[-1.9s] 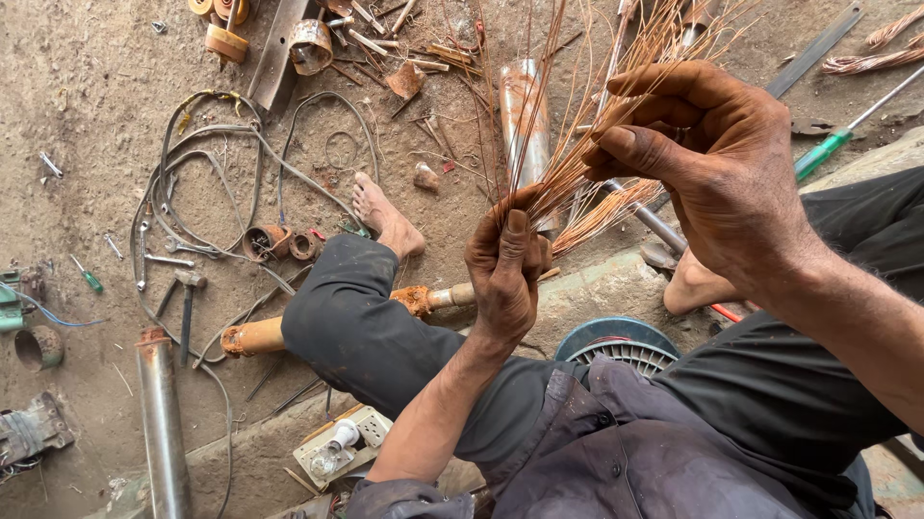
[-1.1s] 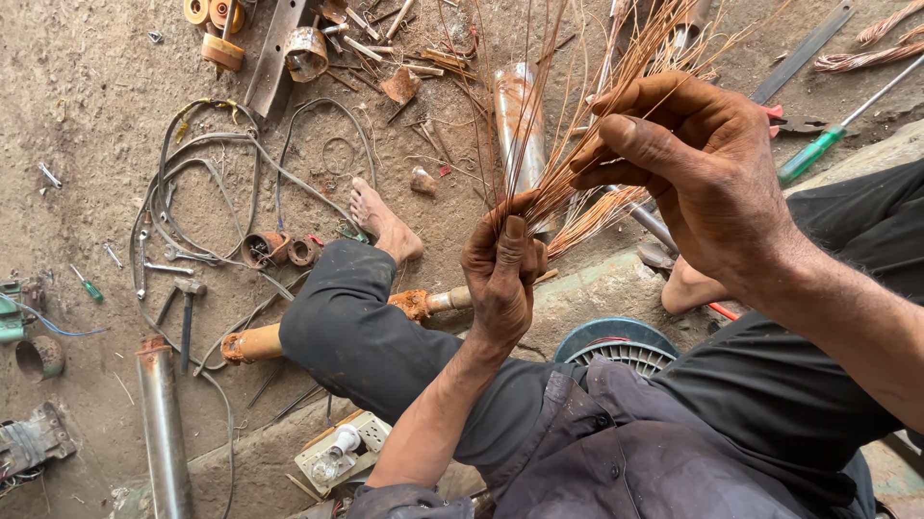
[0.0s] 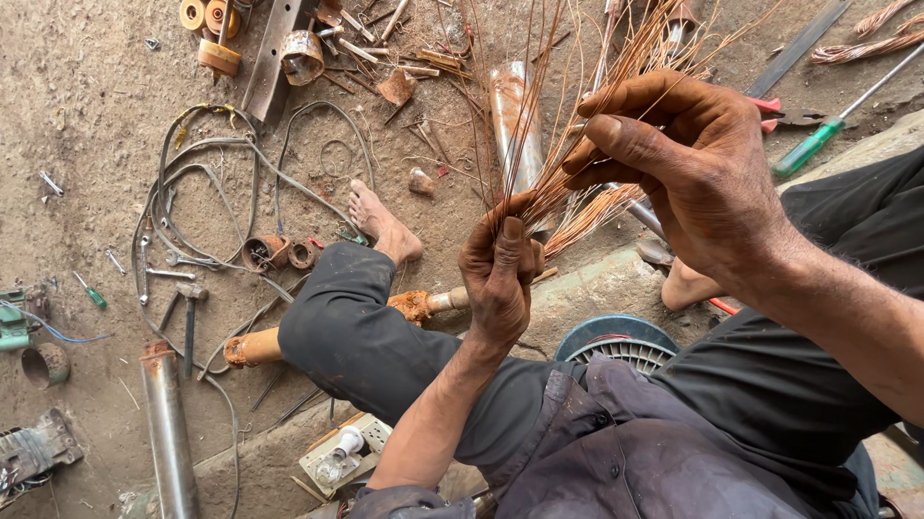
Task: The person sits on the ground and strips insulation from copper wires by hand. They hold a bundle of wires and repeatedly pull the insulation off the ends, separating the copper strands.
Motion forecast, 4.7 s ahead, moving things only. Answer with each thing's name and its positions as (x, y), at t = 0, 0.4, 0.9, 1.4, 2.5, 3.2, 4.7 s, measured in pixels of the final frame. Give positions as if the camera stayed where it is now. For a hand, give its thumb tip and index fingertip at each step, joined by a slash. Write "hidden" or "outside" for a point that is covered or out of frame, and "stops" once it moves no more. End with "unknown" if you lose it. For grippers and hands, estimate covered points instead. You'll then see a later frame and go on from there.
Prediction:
bundle of copper wires: (572, 159) (571, 162) (572, 168) (569, 198) (585, 182) (566, 178) (571, 182)
left hand: (511, 230)/(525, 202) (512, 229)/(527, 201) (513, 229)/(526, 200) (513, 262)/(520, 228) (522, 249)/(535, 218) (549, 238)/(562, 218) (554, 239)/(567, 217)
right hand: (609, 129)/(590, 114) (610, 130)/(588, 113) (617, 135)/(593, 114) (605, 165)/(571, 142) (604, 138)/(591, 138) (585, 196)/(570, 168) (568, 196)/(555, 173)

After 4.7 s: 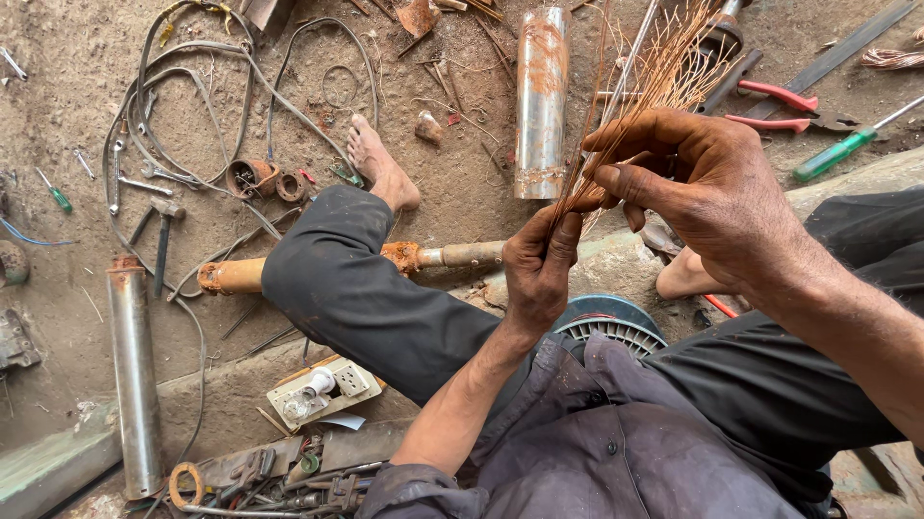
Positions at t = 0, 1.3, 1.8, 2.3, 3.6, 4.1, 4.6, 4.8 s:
left hand: (575, 221)/(592, 199) (575, 226)/(592, 204) (577, 224)/(594, 203) (574, 225)/(593, 204) (564, 226)/(577, 196) (560, 227)/(573, 194) (556, 224)/(574, 191) (556, 221)/(580, 202)
right hand: (605, 176)/(592, 149) (637, 125)/(608, 146) (640, 126)/(611, 147) (638, 126)/(610, 149) (646, 118)/(625, 141) (648, 117)/(626, 142) (651, 123)/(630, 147) (654, 123)/(634, 145)

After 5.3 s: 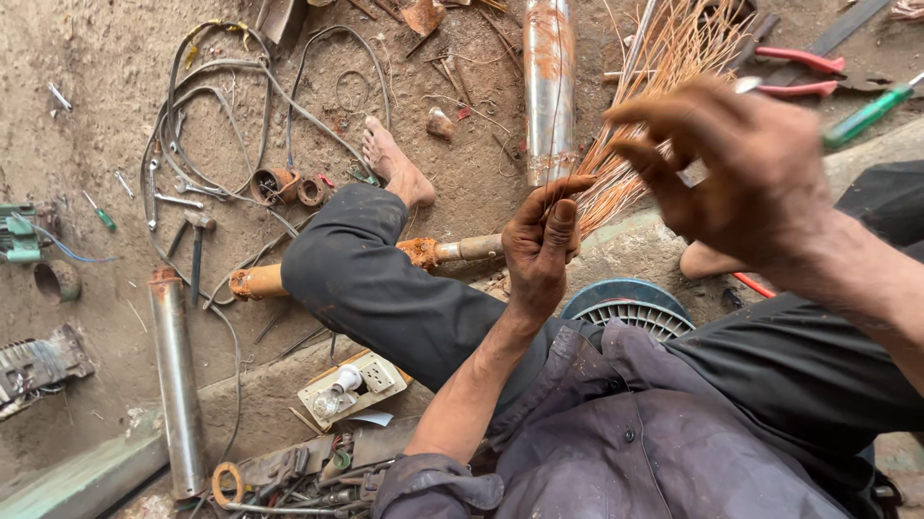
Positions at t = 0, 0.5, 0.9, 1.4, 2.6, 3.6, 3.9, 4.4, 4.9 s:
bundle of copper wires: (618, 156) (626, 164) (631, 160) (507, 229) (682, 89) (514, 194) (494, 202) (467, 201) (450, 225)
left hand: (566, 209)/(583, 185) (569, 214)/(592, 190) (567, 215)/(602, 191) (456, 298)/(446, 259) (587, 117)/(629, 155) (465, 170)/(472, 200) (420, 173)/(435, 201) (376, 168)/(399, 209) (391, 165)/(388, 182)
right hand: (626, 150)/(635, 116) (602, 157)/(630, 130) (607, 147)/(634, 89) (505, 339)/(448, 264) (744, 163)/(717, 198) (515, 289)/(545, 213) (521, 276)/(533, 248) (529, 283)/(541, 264) (521, 296)/(546, 276)

